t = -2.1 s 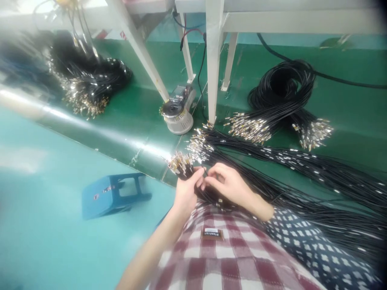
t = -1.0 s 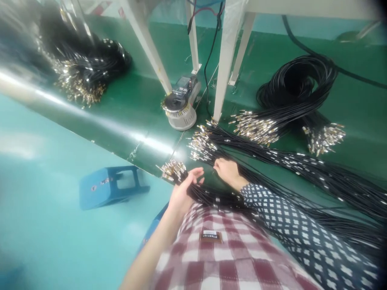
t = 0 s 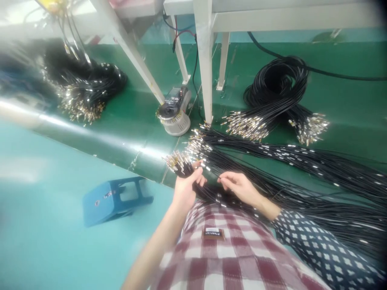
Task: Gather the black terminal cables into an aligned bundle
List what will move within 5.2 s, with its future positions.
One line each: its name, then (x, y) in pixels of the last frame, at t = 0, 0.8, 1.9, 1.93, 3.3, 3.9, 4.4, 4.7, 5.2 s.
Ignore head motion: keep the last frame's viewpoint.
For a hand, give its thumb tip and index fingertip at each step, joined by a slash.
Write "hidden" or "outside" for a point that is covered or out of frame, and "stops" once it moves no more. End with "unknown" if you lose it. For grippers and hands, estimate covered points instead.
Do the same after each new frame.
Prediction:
bundle of black terminal cables: (197, 186) (196, 187) (192, 194) (191, 194) (194, 187) (192, 190) (191, 191) (195, 185) (203, 181)
black terminal cable: (221, 178) (212, 178) hidden hidden hidden hidden hidden hidden hidden
black terminal cable: hidden hidden (213, 168) (213, 169) (211, 183) hidden hidden hidden hidden
black terminal cable: hidden hidden hidden hidden hidden hidden (209, 167) (230, 170) (237, 180)
left hand: (202, 169)/(201, 165) (201, 171)/(197, 171) (188, 179)/(189, 187) (187, 179)/(188, 189) (199, 168)/(200, 167) (190, 173)/(192, 183) (190, 173)/(191, 186) (203, 170)/(202, 162) (214, 166)/(210, 166)
right hand: (221, 179)/(220, 185) (215, 179)/(213, 182) (212, 169)/(213, 171) (212, 169)/(214, 169) (214, 180)/(213, 185) (210, 170)/(212, 170) (209, 168)/(209, 169) (232, 172)/(228, 176) (240, 182)/(232, 189)

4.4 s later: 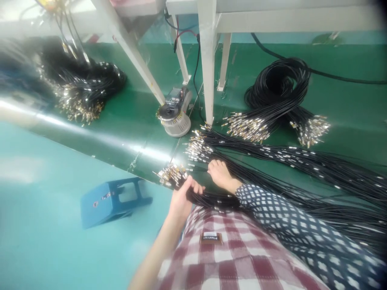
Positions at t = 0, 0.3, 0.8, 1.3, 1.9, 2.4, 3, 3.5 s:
bundle of black terminal cables: (193, 195) (197, 188) (206, 185) (206, 184) (207, 186) (203, 186) (199, 181) (197, 183)
black terminal cable: (210, 169) (232, 173) (241, 184) (241, 189) (238, 189) (235, 186) (215, 176) (218, 175)
left hand: (192, 176)/(193, 189) (205, 173)/(204, 165) (217, 169)/(213, 169) (218, 173)/(215, 169) (215, 171)/(208, 170) (211, 171)/(205, 171) (209, 172)/(208, 170) (204, 167)/(203, 163)
right hand: (210, 170)/(211, 170) (234, 175)/(230, 179) (243, 186)/(235, 192) (245, 192)/(238, 198) (234, 188)/(232, 191) (239, 190)/(234, 190) (209, 180)/(208, 188) (220, 176)/(218, 189)

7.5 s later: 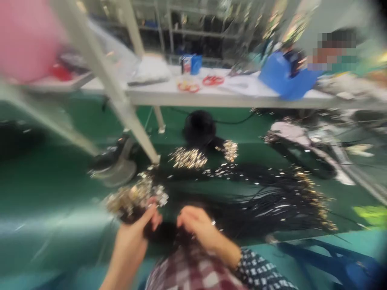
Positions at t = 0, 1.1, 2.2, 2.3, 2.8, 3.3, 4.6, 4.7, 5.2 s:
bundle of black terminal cables: (151, 227) (150, 229) (141, 251) (129, 259) (131, 262) (131, 257) (137, 255) (136, 255) (133, 253)
black terminal cable: hidden hidden hidden hidden (172, 204) (169, 204) (184, 223) (180, 223) (166, 235)
left hand: (154, 205)/(155, 202) (162, 213)/(159, 211) (145, 231)/(148, 245) (135, 236)/(136, 255) (132, 237)/(127, 257) (136, 230)/(134, 240) (146, 225)/(142, 229) stops
right hand: (179, 216)/(178, 231) (183, 223)/(180, 236) (192, 229)/(195, 233) (198, 224)/(204, 229) (171, 209)/(171, 205) (168, 203)/(169, 208) (194, 223)/(192, 223) (189, 227)/(184, 220) (172, 236)/(173, 246)

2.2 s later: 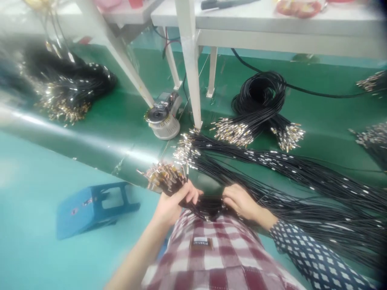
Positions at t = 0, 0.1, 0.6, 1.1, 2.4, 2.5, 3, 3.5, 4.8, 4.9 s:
bundle of black terminal cables: (184, 198) (177, 201) (175, 201) (175, 198) (180, 199) (180, 198) (177, 196) (180, 192) stops
black terminal cable: hidden hidden (205, 169) (204, 168) (219, 191) (216, 189) (204, 195) stops
left hand: (189, 184)/(190, 195) (182, 185)/(181, 199) (177, 184)/(172, 196) (180, 180)/(178, 186) (190, 179)/(185, 180) (190, 180)/(186, 181) (191, 182)/(187, 180) (194, 180)/(191, 179) (193, 180)/(187, 180) (194, 180)/(188, 181)
right hand: (222, 197)/(222, 201) (229, 196)/(232, 202) (203, 173)/(203, 169) (204, 167)/(203, 171) (224, 193)/(222, 192) (220, 194)/(216, 187) (208, 197)/(206, 205) (209, 197)/(206, 203) (207, 196)/(204, 204) (208, 197)/(206, 207)

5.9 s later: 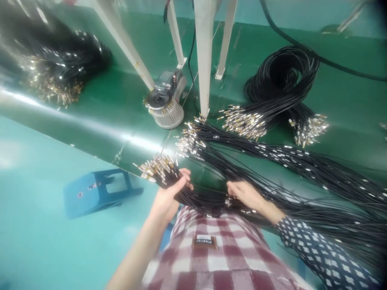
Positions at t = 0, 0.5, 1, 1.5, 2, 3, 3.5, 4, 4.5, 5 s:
bundle of black terminal cables: (180, 191) (179, 196) (195, 196) (191, 198) (189, 197) (181, 196) (189, 193) (189, 196) (188, 197) (190, 194)
black terminal cable: hidden (218, 165) (232, 199) (218, 202) (212, 187) hidden hidden hidden hidden hidden
black terminal cable: hidden hidden hidden hidden hidden (203, 166) (225, 192) (206, 188) (211, 196) hidden
left hand: (187, 178)/(187, 179) (187, 177)/(182, 185) (219, 185)/(212, 178) (206, 182)/(201, 181) (205, 186)/(205, 176) (188, 178)/(185, 189) (201, 176)/(198, 173) (202, 180)/(199, 181) (201, 181)/(201, 181) (206, 188)/(199, 186)
right hand: (225, 182)/(229, 196) (214, 166)/(217, 167) (237, 205)/(235, 207) (231, 202)/(230, 207) (211, 189)/(213, 201) (202, 168)/(202, 171) (224, 196)/(225, 196) (205, 189)/(208, 189) (214, 197)/(213, 193) (190, 183)/(196, 182)

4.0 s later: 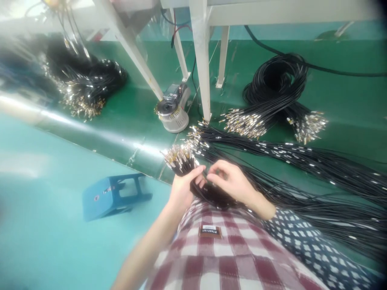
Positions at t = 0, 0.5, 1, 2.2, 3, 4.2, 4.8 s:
bundle of black terminal cables: (193, 182) (193, 183) (194, 179) (201, 173) (181, 183) (194, 179) (192, 178)
black terminal cable: (208, 176) (213, 184) hidden hidden hidden hidden hidden
left hand: (204, 168)/(202, 170) (203, 169)/(204, 171) (208, 172)/(202, 174) (219, 175)/(212, 167) unknown
right hand: (207, 177)/(211, 178) (216, 185)/(216, 183) (193, 166)/(199, 168) (201, 149)/(208, 156) (281, 218)/(271, 203) (218, 182)/(220, 192) (228, 191)/(227, 189)

